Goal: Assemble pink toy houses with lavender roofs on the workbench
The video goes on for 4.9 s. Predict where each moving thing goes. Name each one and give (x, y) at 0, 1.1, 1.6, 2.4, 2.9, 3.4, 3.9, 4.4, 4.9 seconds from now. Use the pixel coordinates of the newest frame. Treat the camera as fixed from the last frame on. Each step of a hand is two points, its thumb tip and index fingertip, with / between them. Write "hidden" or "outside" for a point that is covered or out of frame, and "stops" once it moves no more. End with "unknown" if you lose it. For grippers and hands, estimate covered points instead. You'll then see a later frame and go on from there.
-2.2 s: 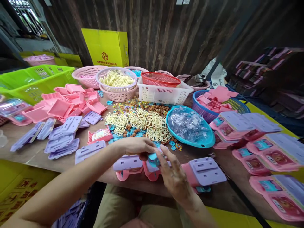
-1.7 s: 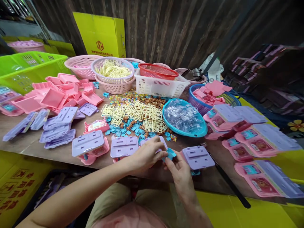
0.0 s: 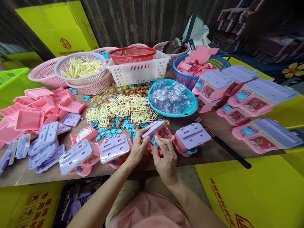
pink toy house with lavender roof: (158, 135) (156, 135) (156, 135) (157, 136) (164, 140) stops
pink toy house with lavender roof: (115, 151) (115, 151) (115, 151) (115, 151) (115, 151) (115, 151) (115, 151) (117, 150) (122, 146)
small blue plastic piece: (155, 141) (151, 140) (151, 140) (153, 139) (164, 153) (161, 155) stops
small blue plastic piece: hidden hidden hidden hidden hidden hidden (131, 139) (128, 156) (116, 153)
left hand: (148, 136)/(149, 128) (158, 145)/(148, 130) (158, 144)/(148, 130) (158, 143)/(149, 131) (157, 150)/(156, 132) (135, 133)/(135, 133) (126, 137)/(126, 143) (112, 159)/(112, 142) (108, 146)/(112, 138)
right hand: (156, 146)/(153, 136) (156, 146)/(155, 139) (159, 148)/(157, 141) (158, 135)/(165, 123) (170, 148)/(177, 134) (158, 160)/(154, 153) (126, 143)/(126, 131) (126, 159)/(126, 147) (115, 156)/(116, 146)

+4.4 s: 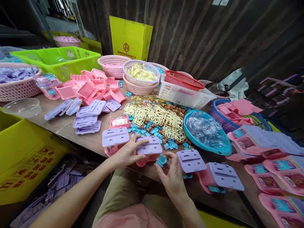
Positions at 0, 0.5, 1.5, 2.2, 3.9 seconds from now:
pink toy house with lavender roof: (149, 149) (153, 148) (154, 143) (153, 147) (156, 151)
small blue plastic piece: (161, 161) (152, 152) (151, 144) (152, 147) hidden
left hand: (145, 155)/(150, 141) (146, 142)/(147, 138) unknown
right hand: (158, 162)/(162, 152) (150, 154)/(154, 146) (153, 152)/(154, 140) (157, 146)/(164, 134) unknown

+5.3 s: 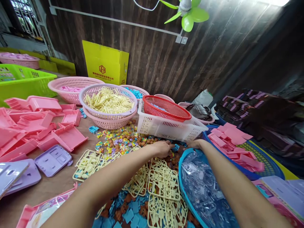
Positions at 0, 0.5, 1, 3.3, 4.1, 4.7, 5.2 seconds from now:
left hand: (171, 153)/(175, 148) (175, 150)/(181, 146) (169, 148)/(169, 142) (170, 148)/(174, 145) unknown
right hand: (179, 146)/(178, 145) (175, 150)/(175, 150) (164, 146)/(165, 145) (173, 147)/(172, 146) (168, 142)/(167, 142) (162, 144)/(163, 144) (161, 151)/(152, 151)

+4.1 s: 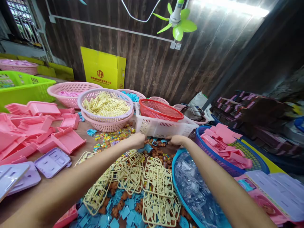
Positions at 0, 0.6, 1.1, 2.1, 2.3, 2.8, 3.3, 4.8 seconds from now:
small blue plastic piece: hidden hidden hidden hidden (116, 210) hidden hidden outside
right hand: (163, 143)/(162, 143) (157, 145)/(158, 145) (155, 151)/(147, 151) (155, 151)/(151, 149) (126, 198)/(120, 192) unknown

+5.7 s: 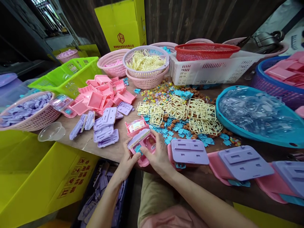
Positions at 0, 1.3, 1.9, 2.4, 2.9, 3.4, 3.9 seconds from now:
pink toy house with lavender roof: (143, 145) (154, 153) (148, 151) stops
left hand: (139, 150)/(132, 137) (163, 163)/(161, 135) (158, 94)/(157, 93) (162, 92)/(160, 90) (162, 89)/(160, 90) (166, 91)/(163, 90) (162, 88)/(162, 91)
right hand: (143, 146)/(150, 130) (192, 158)/(187, 135) (170, 95)/(171, 92) (165, 92)/(166, 90) (165, 89)/(166, 86) (164, 92)/(165, 89) (172, 85)/(171, 90)

